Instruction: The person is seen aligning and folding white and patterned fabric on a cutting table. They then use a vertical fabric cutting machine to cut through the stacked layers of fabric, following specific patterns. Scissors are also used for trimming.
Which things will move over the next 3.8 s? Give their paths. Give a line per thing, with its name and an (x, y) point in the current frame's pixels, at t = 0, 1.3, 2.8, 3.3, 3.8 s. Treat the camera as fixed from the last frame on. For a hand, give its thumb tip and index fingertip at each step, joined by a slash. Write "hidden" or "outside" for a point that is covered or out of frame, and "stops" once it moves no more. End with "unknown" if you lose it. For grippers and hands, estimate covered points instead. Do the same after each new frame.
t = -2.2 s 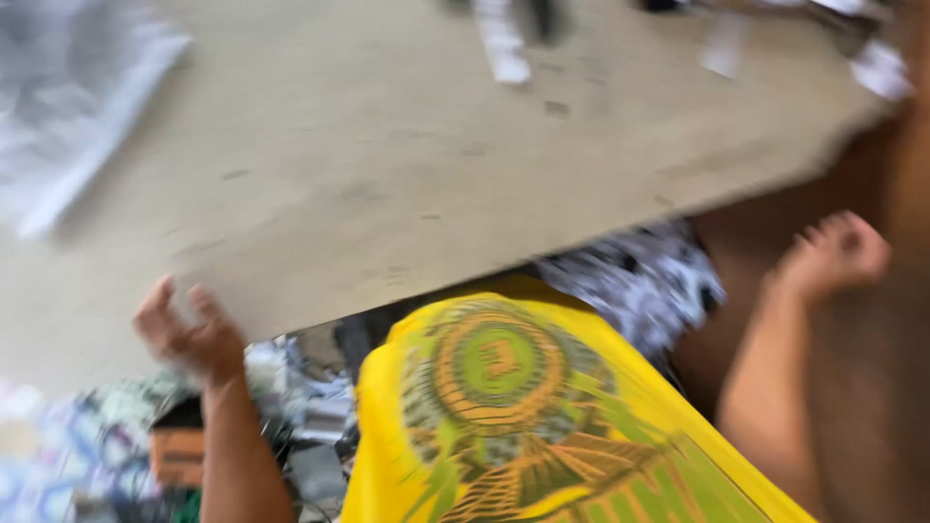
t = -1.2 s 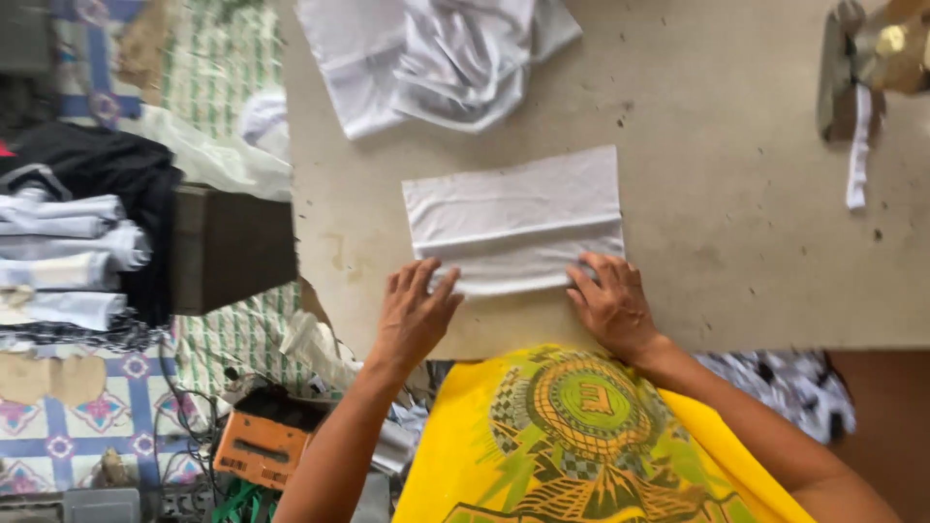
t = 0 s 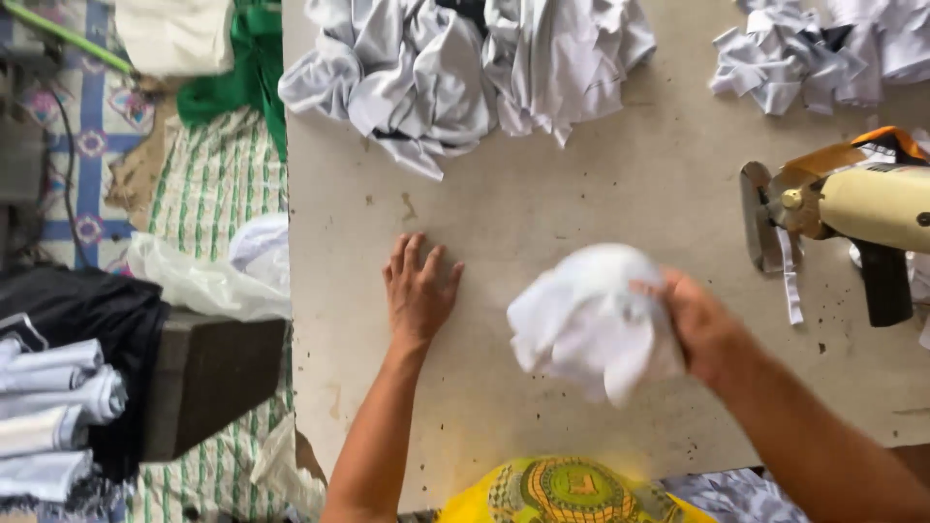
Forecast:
crumpled white fabric bunch: (596, 320) (522, 0) (522, 0) (522, 0) hidden
long white fabric with orange and black pattern: hidden outside hidden outside (768, 345)
cream vertical fabric cutting machine: (857, 208) (754, 8) (706, 27) (706, 27) hidden
left hand: (457, 266)/(440, 251) (709, 260)/(692, 231) (697, 261)/(686, 236) outside (489, 413)/(474, 393)
right hand: (632, 289)/(613, 292) (732, 72)/(759, 43) unknown

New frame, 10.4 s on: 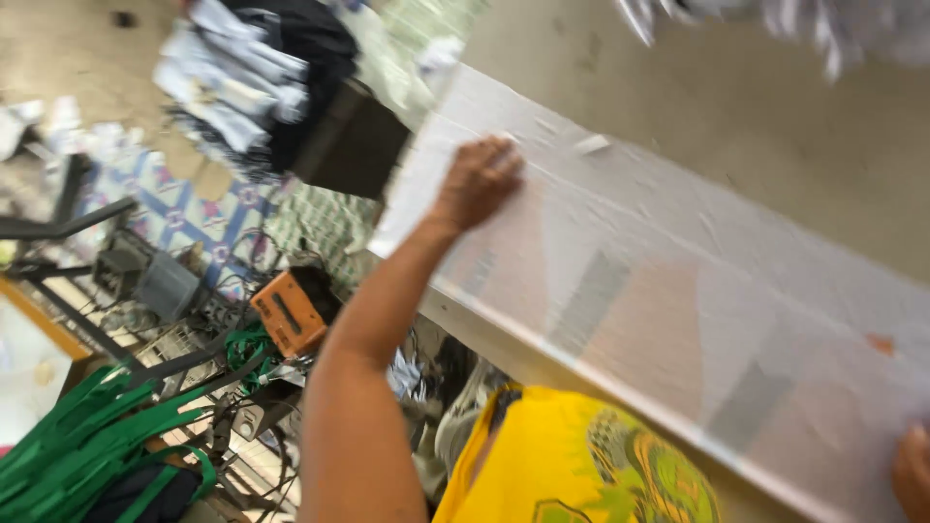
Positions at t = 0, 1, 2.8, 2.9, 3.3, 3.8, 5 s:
long white fabric with orange and black pattern: (668, 298) (694, 287) (663, 273) (688, 282) (673, 278) (636, 251) (690, 295)
left hand: (515, 175)/(517, 155) (570, 252)/(569, 200) (585, 294)/(588, 244) (580, 290)/(585, 240) (595, 294)/(595, 234) (526, 264)/(524, 210) (619, 336)/(629, 274)

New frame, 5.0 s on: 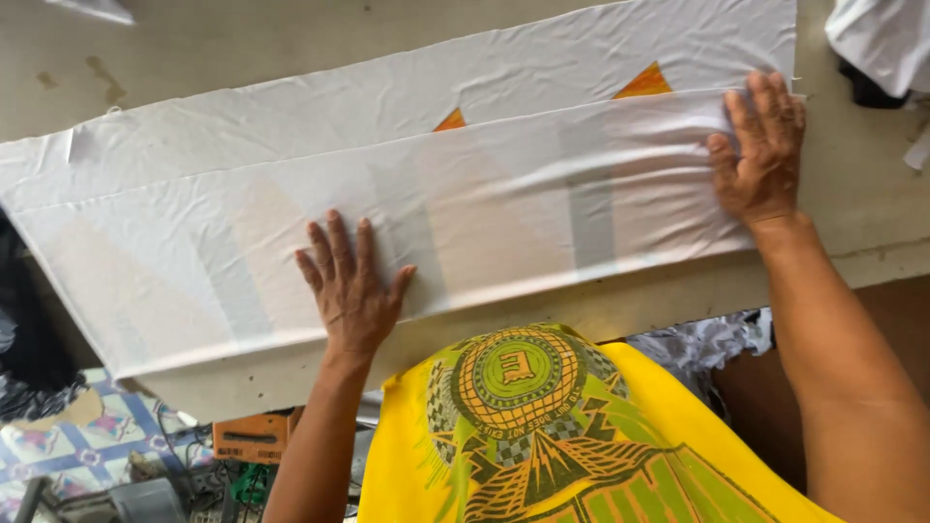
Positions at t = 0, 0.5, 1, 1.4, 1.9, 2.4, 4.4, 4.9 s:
long white fabric with orange and black pattern: (429, 189) (475, 214) (482, 204) (499, 193) (505, 189) (506, 182) (415, 189) (381, 198)
left hand: (413, 271)/(363, 223) (376, 249)/(313, 209) (381, 240)/(329, 195) (382, 239)/(328, 193) (388, 237)/(327, 192) (385, 236)/(329, 192) (173, 326)/(130, 313) (127, 332)/(134, 333)
right hand: (717, 141)/(728, 96) (874, 79)/(898, 34) (836, 88)/(860, 84) (811, 101)/(823, 97) (840, 67)/(844, 71) (830, 70)/(825, 75) (822, 111)/(856, 139) unknown

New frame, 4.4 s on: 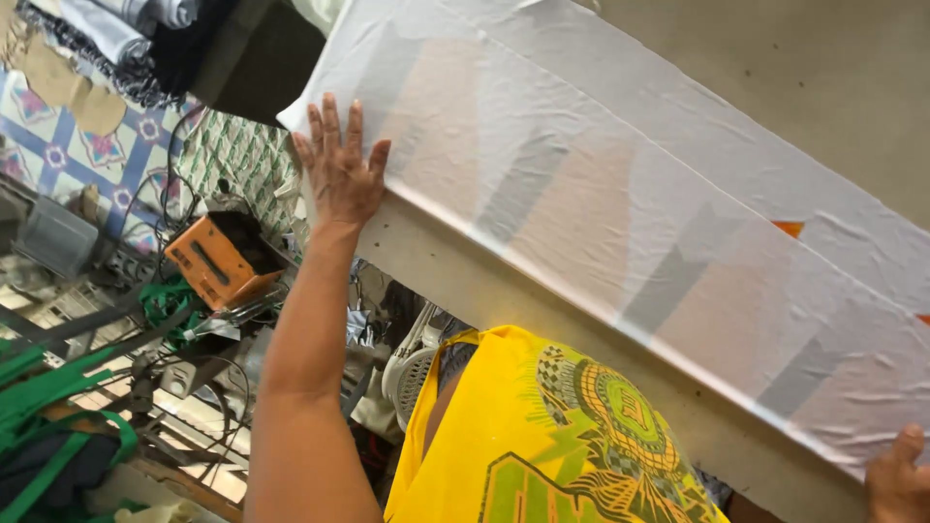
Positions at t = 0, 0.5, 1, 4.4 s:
long white fabric with orange and black pattern: (618, 211) (595, 190) (679, 201) (661, 149)
left hand: (382, 137)/(354, 98) (321, 107)/(316, 112) (305, 115)/(294, 95) (361, 43)/(366, 35)

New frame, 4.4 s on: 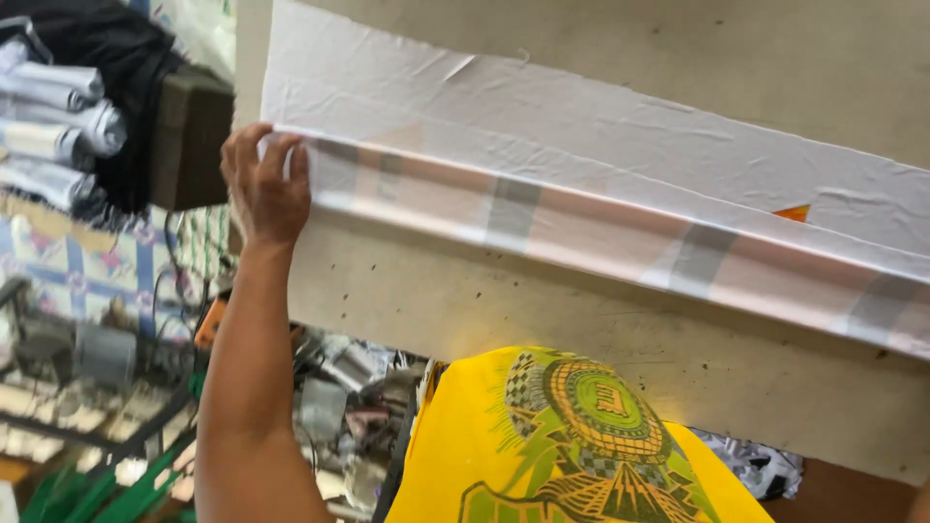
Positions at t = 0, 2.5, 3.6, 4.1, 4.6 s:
long white fabric with orange and black pattern: (596, 182) (393, 168) (440, 140) (484, 158) (482, 163)
cream vertical fabric cutting machine: hidden outside (589, 11) (574, 45) (574, 45)
left hand: (290, 151)/(291, 144) (226, 67)/(232, 50) (278, 93)/(287, 77) stops

